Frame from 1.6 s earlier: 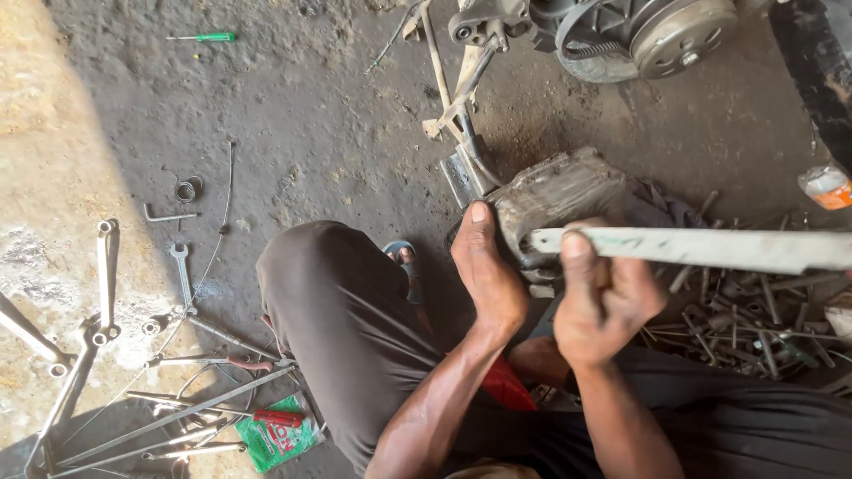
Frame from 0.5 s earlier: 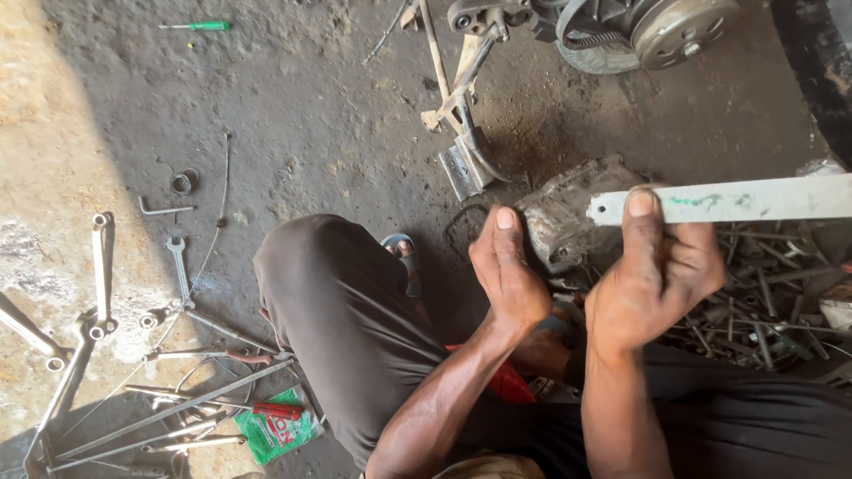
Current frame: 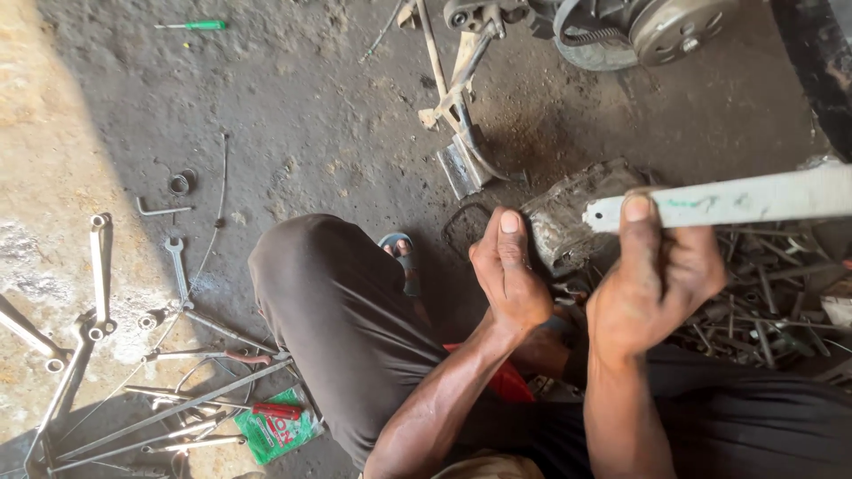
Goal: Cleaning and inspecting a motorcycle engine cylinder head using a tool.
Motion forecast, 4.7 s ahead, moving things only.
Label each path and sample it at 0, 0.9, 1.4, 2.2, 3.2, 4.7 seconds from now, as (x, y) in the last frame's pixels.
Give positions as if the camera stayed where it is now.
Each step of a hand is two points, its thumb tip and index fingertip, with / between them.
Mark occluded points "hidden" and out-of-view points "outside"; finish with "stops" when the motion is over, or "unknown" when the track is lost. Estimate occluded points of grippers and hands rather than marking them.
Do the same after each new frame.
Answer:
grimy metal cylinder head cover: (570, 218) (565, 213) (576, 218) (577, 215) (573, 215) (588, 219)
wide pale hacksaw blade: (745, 201) (738, 252) (738, 221) (736, 240) (716, 225) (707, 275)
left hand: (502, 215)/(514, 247) (486, 211)/(520, 220) (487, 201)/(523, 203) (489, 191)/(520, 209) (489, 191)/(513, 220) (501, 195)/(538, 209)
right hand: (635, 209)/(628, 212) (631, 238)/(626, 230) (603, 242)/(600, 236) (587, 247)/(591, 237) (589, 246)/(590, 236) (579, 248)/(580, 242)

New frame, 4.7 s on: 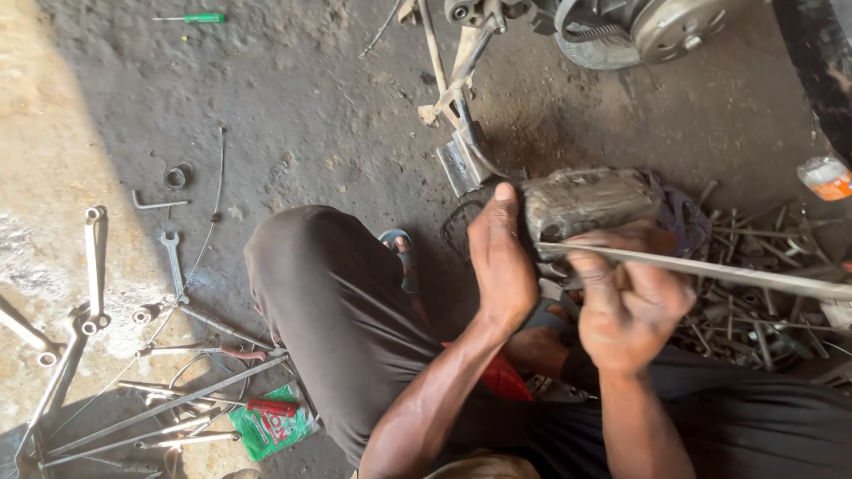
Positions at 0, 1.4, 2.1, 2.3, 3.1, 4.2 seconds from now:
grimy metal cylinder head cover: (586, 213) (689, 234) (592, 216) (595, 218) (611, 246) (601, 219)
wide pale hacksaw blade: (706, 269) outside (824, 276) outside outside outside
left hand: (497, 190)/(535, 204) (595, 224)/(595, 222) (487, 178)/(521, 194) (486, 177)/(517, 199) (538, 242)/(557, 218) (544, 243)/(547, 227)
right hand: (575, 242)/(576, 236) (847, 328)/(842, 324) (725, 232)/(720, 241) (712, 222)/(718, 226) (694, 234)/(716, 227) (681, 212)/(707, 210)

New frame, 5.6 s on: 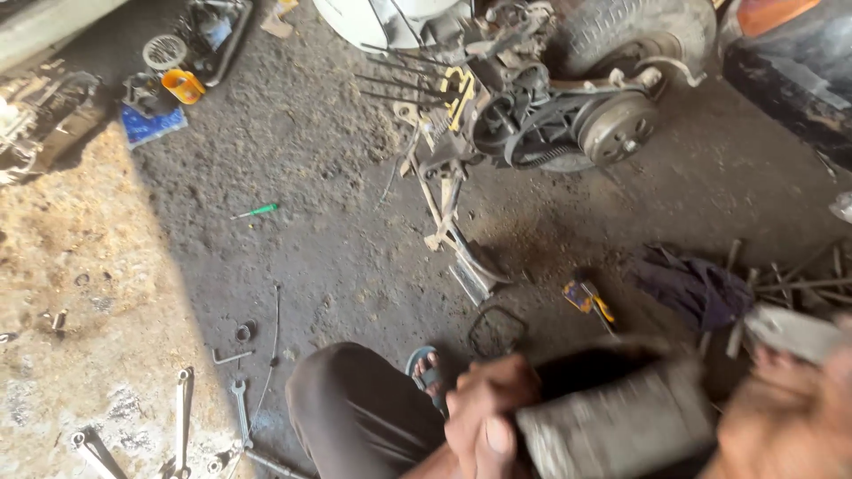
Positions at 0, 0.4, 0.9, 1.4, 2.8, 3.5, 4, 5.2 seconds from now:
grimy metal cylinder head cover: (612, 412) (640, 421) (593, 378) (542, 316) (522, 309) (529, 316) (594, 352) (555, 293)
wide pale hacksaw blade: hidden hidden outside (777, 347) (642, 464) (739, 425) (779, 295) (744, 319)
left hand: (501, 425)/(530, 405) (527, 430)/(557, 413) (512, 368)/(547, 356) (450, 302)/(485, 310) (445, 270)/(503, 248) (458, 312)/(484, 258) (568, 419)/(556, 337) (578, 342)/(550, 312)

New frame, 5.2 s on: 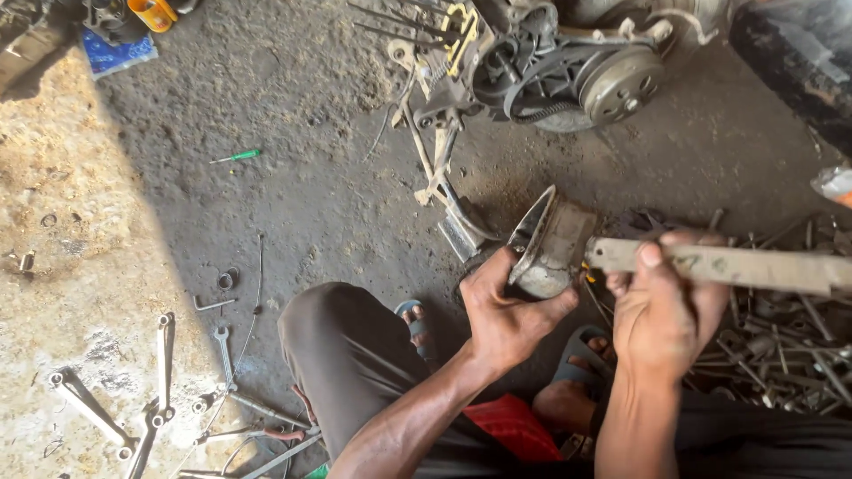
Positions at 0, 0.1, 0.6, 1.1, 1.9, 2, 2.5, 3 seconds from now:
grimy metal cylinder head cover: (552, 245) (556, 249) (550, 248) (545, 248) (561, 278) stops
wide pale hacksaw blade: (726, 265) (717, 288) (703, 348) (689, 370) (721, 291) (725, 280) (722, 260) (713, 270)
left hand: (572, 291)/(546, 263) (573, 293)/(549, 266) (576, 284)/(545, 260) (571, 286)/(539, 262) (584, 309)/(543, 270) stops
right hand: (641, 267)/(655, 262) (641, 265)/(654, 264) (625, 294)/(655, 293) (629, 300)/(646, 315) (664, 280)/(660, 280) (642, 277)/(650, 271) (639, 276)/(666, 267) (626, 278)/(646, 272)

